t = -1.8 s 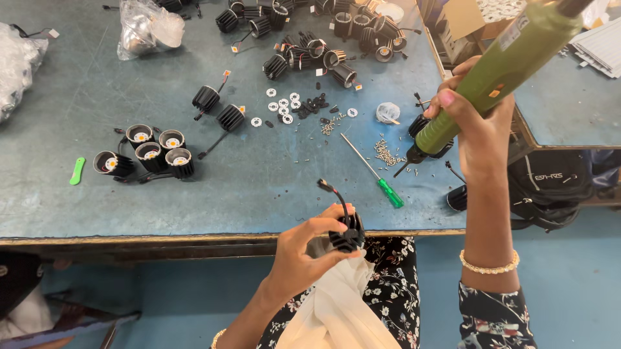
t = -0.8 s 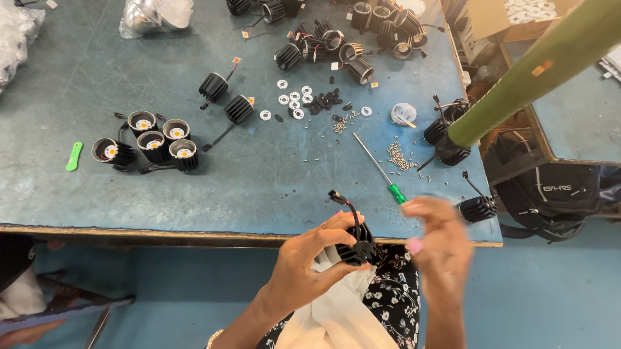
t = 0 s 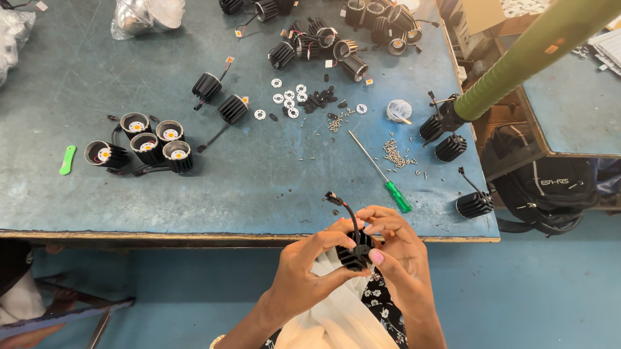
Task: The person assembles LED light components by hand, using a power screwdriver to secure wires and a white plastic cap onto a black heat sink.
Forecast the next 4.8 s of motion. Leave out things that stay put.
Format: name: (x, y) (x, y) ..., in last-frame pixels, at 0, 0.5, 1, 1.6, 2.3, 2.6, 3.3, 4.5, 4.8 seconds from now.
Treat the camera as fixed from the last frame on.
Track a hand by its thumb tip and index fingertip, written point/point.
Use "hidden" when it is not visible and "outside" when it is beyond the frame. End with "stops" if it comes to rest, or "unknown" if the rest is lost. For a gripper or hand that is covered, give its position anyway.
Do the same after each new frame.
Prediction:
black finned heat sink with wire: (355, 251) (353, 248) (353, 249) (353, 248) (352, 246) (349, 242) (340, 207) stops
green-handled manual screwdriver: (384, 176) (384, 176) (384, 176) (384, 176) (384, 176) (384, 176) (381, 176) (407, 184) (391, 173)
left hand: (362, 276)/(345, 245) (362, 273)/(343, 241) (360, 268)/(348, 242) (361, 266)/(353, 240) (358, 267)/(351, 242) (357, 262)/(351, 237) (353, 219)/(344, 198) (354, 217)/(349, 198) (354, 217)/(349, 197)
right hand: (375, 255)/(369, 231) (369, 249)/(366, 229) (371, 251)/(366, 231) (370, 239)/(365, 229) (366, 238)/(366, 227) (364, 237)/(364, 223) (389, 197)/(401, 185) (419, 172)/(437, 166) (398, 164)/(407, 160)

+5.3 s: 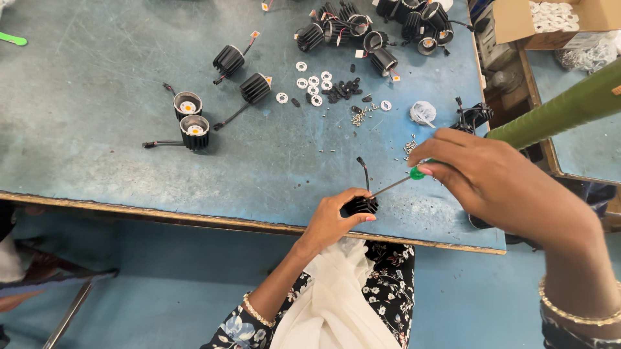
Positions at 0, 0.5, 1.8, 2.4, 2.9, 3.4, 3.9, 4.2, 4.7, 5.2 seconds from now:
olive green power screwdriver: (565, 109) (565, 109) (565, 109) (565, 109) (565, 109) (565, 109) (589, 104) (580, 128) (546, 142) (555, 138)
left hand: (374, 219)/(368, 197) (373, 218)/(367, 196) (370, 221)/(364, 200) (365, 213)/(364, 200) (364, 206)/(367, 199) (365, 205)/(368, 200) (366, 200)/(370, 196) stops
right hand: (422, 172)/(417, 161) (432, 180)/(411, 163) (375, 200)/(372, 198) (374, 206)/(377, 204) (374, 211)/(375, 204) (382, 210)/(386, 201) (602, 111)/(612, 77) outside/(546, 132) (567, 178)/(493, 150) (582, 171)/(504, 141)

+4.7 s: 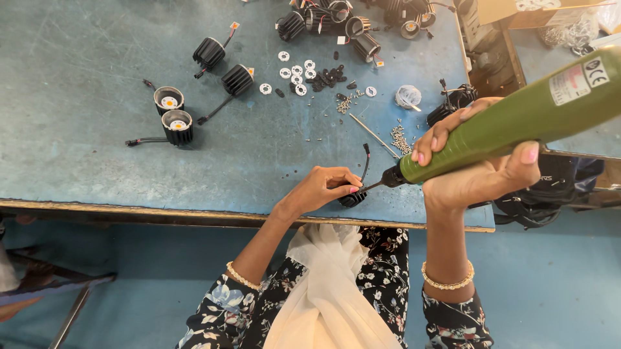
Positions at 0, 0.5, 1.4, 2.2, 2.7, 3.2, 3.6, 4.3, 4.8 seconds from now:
olive green power screwdriver: (519, 116) (528, 113) (524, 118) (528, 118) (531, 120) (537, 121) (533, 121) (533, 121) (517, 116)
left hand: (355, 189)/(358, 186) (355, 188)/(359, 185) (355, 189)/(359, 186) (356, 189)/(360, 183) (363, 202)/(363, 187) (368, 199)/(363, 196) (366, 199)/(363, 191) (356, 194)/(359, 188) (355, 194)/(359, 189)
right hand: (541, 151)/(471, 129) (555, 143)/(481, 119) (546, 149)/(478, 124) (561, 150)/(486, 125) (578, 154)/(492, 128) (590, 162)/(497, 133) (578, 161)/(489, 133) (578, 160)/(491, 134) (555, 149)/(477, 131)

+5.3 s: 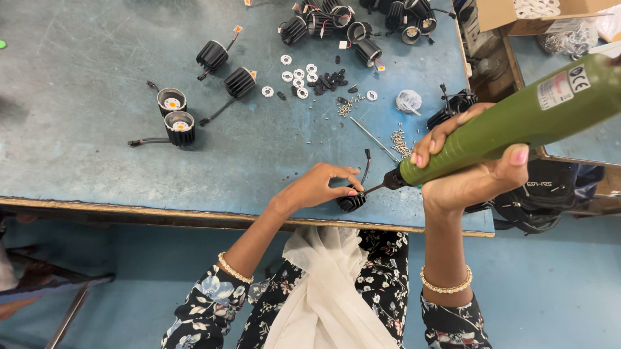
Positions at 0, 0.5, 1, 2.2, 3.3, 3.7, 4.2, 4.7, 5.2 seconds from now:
black finned heat sink with wire: (351, 199) (351, 201) (352, 203) (352, 201) (354, 201) (364, 200) stops
olive green power screwdriver: (505, 120) (495, 117) (487, 125) (478, 117) (481, 117) (500, 117) (496, 119) (495, 118) (492, 115)
left hand: (354, 196)/(361, 190) (355, 201)/(359, 193) (356, 199)/(360, 193) (354, 195)/(356, 193) (361, 213)/(363, 191) (371, 201)/(369, 188) (366, 196)/(368, 188) (371, 211)/(367, 192) (371, 210)/(367, 189)
right hand: (534, 153)/(467, 128) (525, 143)/(461, 122) (510, 153)/(450, 129) (497, 141)/(436, 125) (498, 140)/(438, 123) (528, 146)/(465, 117) (512, 143)/(450, 125) stops

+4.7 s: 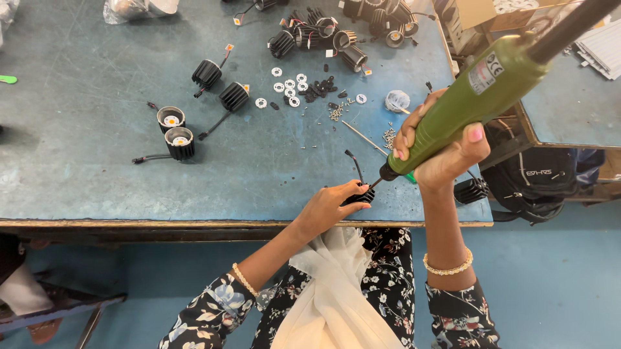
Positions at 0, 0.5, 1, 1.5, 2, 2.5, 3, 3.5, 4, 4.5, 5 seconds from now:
olive green power screwdriver: (466, 105) (463, 103) (465, 101) (467, 101) (465, 101) (464, 103) (467, 106) (480, 103) (482, 101) (483, 100) (505, 77)
left hand: (368, 208)/(363, 190) (368, 206)/(363, 187) (369, 206)/(363, 186) (370, 206)/(363, 186) (370, 206)/(363, 187) (371, 205)/(364, 188) (362, 200)/(364, 181) (369, 200)/(363, 175) (372, 204)/(362, 177) (372, 201)/(361, 178) (374, 203)/(352, 178)
right hand: (480, 126)/(429, 113) (482, 125)/(426, 114) (489, 119)/(430, 112) (488, 117)/(432, 110) (489, 117)/(430, 110) (488, 118)/(429, 119) (498, 123)/(431, 113) (513, 119)/(443, 110) (513, 120)/(441, 109) (501, 117)/(444, 108) (566, 95)/(470, 100)

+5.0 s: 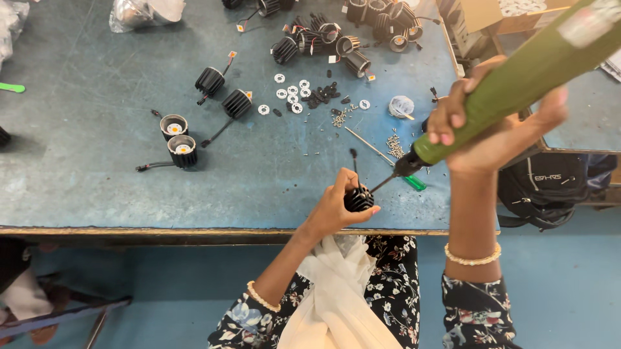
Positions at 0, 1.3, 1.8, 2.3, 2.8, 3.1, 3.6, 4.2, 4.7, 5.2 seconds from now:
black finned heat sink with wire: (358, 200) (378, 236) (376, 246) (378, 252) (380, 253) (380, 251) (367, 216) (351, 190) stops
olive green power screwdriver: (509, 85) (552, 105) (516, 44) stops
green-handled manual screwdriver: (389, 162) (389, 162) (389, 162) (389, 162) (389, 162) (389, 162) (389, 162) (389, 162) (389, 163) (448, 184)
left hand: (377, 210)/(354, 184) (402, 259)/(389, 202) (390, 271)/(385, 203) (389, 275)/(383, 211) (392, 277)/(386, 216) (390, 272)/(384, 217) (385, 230)/(365, 195) (354, 205)/(349, 167) (356, 207)/(350, 179) (357, 207)/(348, 180)
right hand: (572, 103)/(474, 107) (569, 130)/(513, 117) (402, 261)/(402, 241) (394, 262)/(399, 244) (394, 259)/(399, 242) (394, 257)/(398, 239) (378, 224)/(379, 209) (367, 196)/(365, 171) (413, 182)/(419, 173) (506, 196)/(513, 182)

